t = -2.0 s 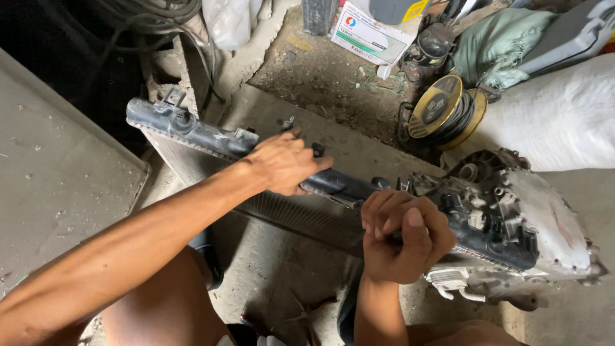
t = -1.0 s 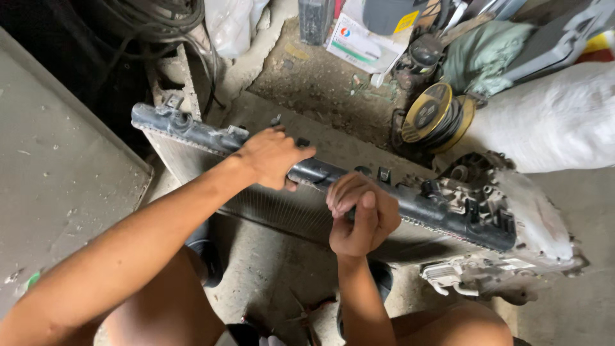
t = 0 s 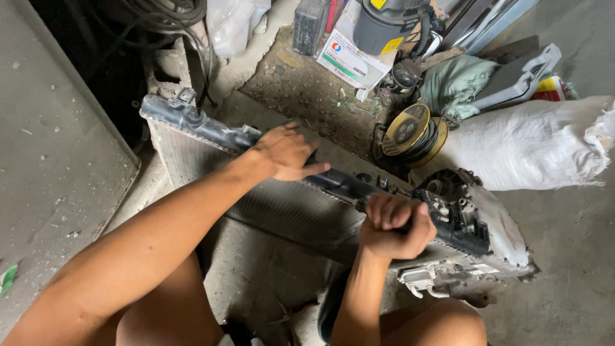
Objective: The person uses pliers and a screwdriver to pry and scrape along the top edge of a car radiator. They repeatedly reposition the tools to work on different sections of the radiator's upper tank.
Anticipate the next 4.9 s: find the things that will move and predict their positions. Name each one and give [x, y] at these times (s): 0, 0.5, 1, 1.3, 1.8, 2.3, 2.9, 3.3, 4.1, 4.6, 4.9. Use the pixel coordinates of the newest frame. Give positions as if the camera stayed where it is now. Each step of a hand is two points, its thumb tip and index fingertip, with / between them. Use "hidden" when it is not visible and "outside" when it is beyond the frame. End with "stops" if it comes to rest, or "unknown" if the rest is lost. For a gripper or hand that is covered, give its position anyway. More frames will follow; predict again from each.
car radiator with black top tank: [300, 200] [332, 194] [373, 213] [381, 214] [401, 224] [398, 219] [400, 215] [397, 223] [356, 224] [349, 206] [346, 191]
screwdriver with dark red handle: [379, 213] [412, 203] [433, 210] [458, 215] [533, 246] [497, 230] [493, 229] [480, 210] [446, 236] [411, 237] [397, 206]
left hand: [328, 168]/[315, 143] [357, 161]/[343, 138] [392, 181]/[373, 161] [401, 176]/[383, 156] [420, 178]/[399, 160] [416, 171]/[393, 155] [415, 171]/[393, 155] [409, 210]/[395, 175] [380, 205]/[365, 174] [363, 207]/[351, 159] [352, 191]/[346, 154]
right hand: [428, 209]/[400, 227] [465, 205]/[441, 215] [472, 197]/[450, 212] [494, 204]/[470, 221] [585, 241]/[558, 253] [535, 224]/[511, 237] [526, 222]/[504, 235] [522, 191]/[503, 209] [470, 218]/[453, 227] [411, 227]/[396, 240] [398, 198]/[384, 209]

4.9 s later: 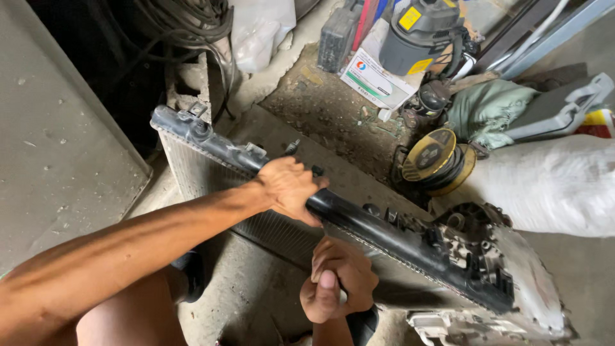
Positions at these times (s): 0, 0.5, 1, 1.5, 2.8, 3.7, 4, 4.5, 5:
car radiator with black top tank: [309, 231] [288, 254] [274, 260] [263, 262] [307, 249] [284, 277] [288, 288] [313, 292] [323, 303]
screwdriver with dark red handle: [332, 274] [335, 246] [317, 235] [290, 297] [347, 285] [342, 273] [381, 279] outside outside
left hand: [313, 233]/[315, 187] [302, 246]/[301, 203] [288, 253]/[290, 210] [278, 258]/[280, 213] [312, 248]/[307, 207] [299, 256]/[298, 229] [292, 267]/[297, 252] [301, 277]/[317, 274] [313, 284]/[325, 274]
right hand: [329, 267]/[321, 273] [361, 222]/[348, 240] [353, 203]/[338, 218] [317, 288]/[309, 289] [369, 279]/[345, 287] [369, 250]/[354, 262] [376, 249]/[367, 276] outside outside

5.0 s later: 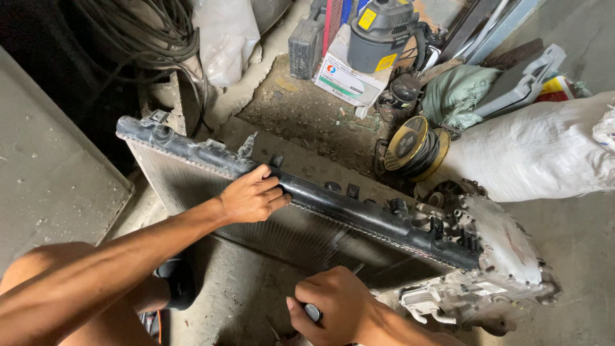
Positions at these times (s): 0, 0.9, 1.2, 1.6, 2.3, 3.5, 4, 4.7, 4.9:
car radiator with black top tank: [288, 223] [288, 224] [287, 226] [294, 238] [290, 238] [292, 257] [285, 255] [253, 279] [236, 282]
screwdriver with dark red handle: [321, 307] [319, 298] [313, 301] [324, 323] [316, 326] outside [317, 343] [343, 249] [338, 247]
left hand: [275, 204]/[287, 193] [256, 204]/[281, 194] [262, 210]/[276, 200] [273, 218]/[275, 210] [263, 222]/[281, 212] [268, 233]/[270, 225] [264, 233]/[284, 224] [285, 229]/[279, 212] [273, 232]/[261, 231]
right hand: [290, 303]/[317, 313] [290, 296]/[315, 304] [283, 300]/[309, 308] [292, 322]/[318, 331] [284, 327]/[307, 335] outside [295, 338]/outside [330, 244]/[345, 255] [329, 240]/[343, 244]

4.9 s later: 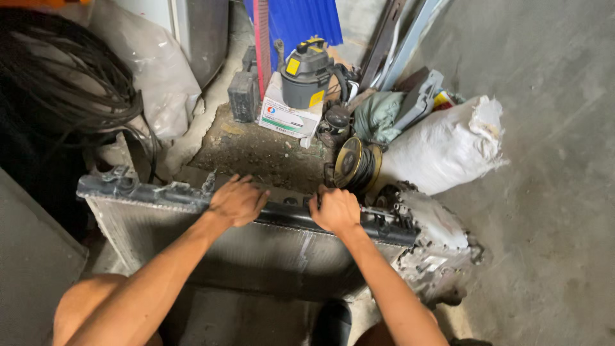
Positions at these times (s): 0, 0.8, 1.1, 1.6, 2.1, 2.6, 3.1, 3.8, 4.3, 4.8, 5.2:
car radiator with black top tank: [250, 242] [249, 230] [240, 211] [241, 215] [240, 219] [239, 223] [234, 220] stops
screwdriver with dark red handle: [320, 200] [327, 195] [317, 181] [313, 185] stops
left hand: [273, 191]/[261, 201] [277, 209]/[263, 195] [267, 180]/[253, 189] [265, 188]/[256, 193] [265, 189]/[255, 196] [263, 193]/[252, 199] [261, 192]/[249, 198] [261, 192]/[247, 198] [261, 191]/[249, 197] [260, 189]/[247, 196] [250, 185]/[238, 188]
right hand: [313, 195]/[323, 198] [319, 194]/[329, 192] [311, 176]/[319, 178] [306, 181]/[311, 182] [306, 185]/[310, 186] [305, 185]/[309, 186] [301, 186]/[307, 186] stops

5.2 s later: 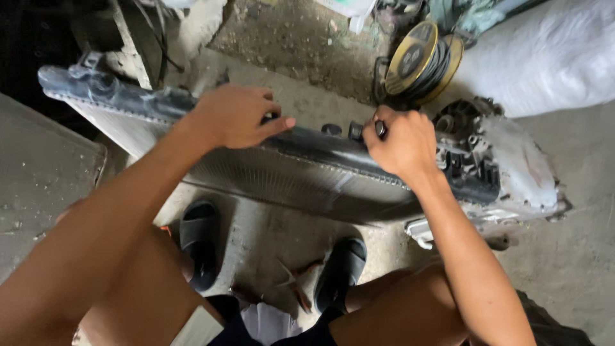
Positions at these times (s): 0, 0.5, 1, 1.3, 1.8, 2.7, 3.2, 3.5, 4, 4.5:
car radiator with black top tank: [269, 163] [271, 163] [269, 163] [269, 162] [256, 164] [242, 167] [240, 167] [240, 167] [248, 164] [256, 154]
screwdriver with dark red handle: [381, 129] [379, 126] [379, 127] [378, 128] [341, 173] [297, 157] [292, 184] [242, 182] [216, 190] [225, 179]
left hand: [293, 123]/[274, 118] [293, 122]/[269, 123] [292, 121]/[269, 123] [292, 122]/[269, 121] [267, 123]/[264, 108] [254, 157]/[249, 123] [248, 157]/[247, 124] [246, 158]/[248, 123] [251, 160]/[252, 115] [254, 148]/[255, 111]
right hand: [370, 122]/[377, 124] [367, 121]/[374, 124] [367, 122]/[374, 125] [366, 121]/[374, 123] [360, 128]/[336, 114] [287, 140]/[299, 148] [299, 207]/[293, 176] [218, 173]/[226, 172] [177, 235]/[190, 237] [182, 227]/[197, 225]

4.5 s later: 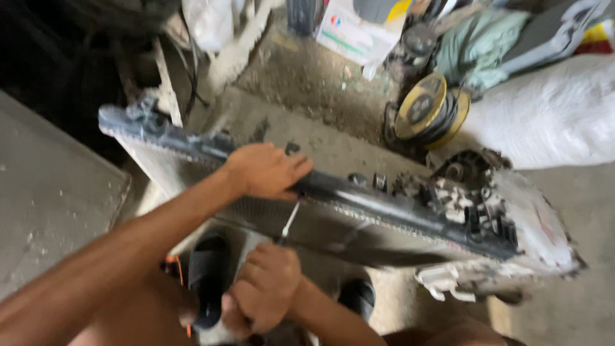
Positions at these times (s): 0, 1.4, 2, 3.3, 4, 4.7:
car radiator with black top tank: [298, 210] [287, 220] [286, 213] [282, 217] [284, 217] [291, 213]
screwdriver with dark red handle: [279, 244] [327, 197] [297, 260] [318, 181] [321, 215] [245, 234]
left hand: [297, 203]/[300, 166] [303, 196]/[297, 178] stops
right hand: [233, 297]/[249, 295] [358, 146]/[350, 177] [283, 255]/[288, 271] [344, 131]/[338, 159] [346, 196]/[344, 185] [196, 239]/[216, 246]

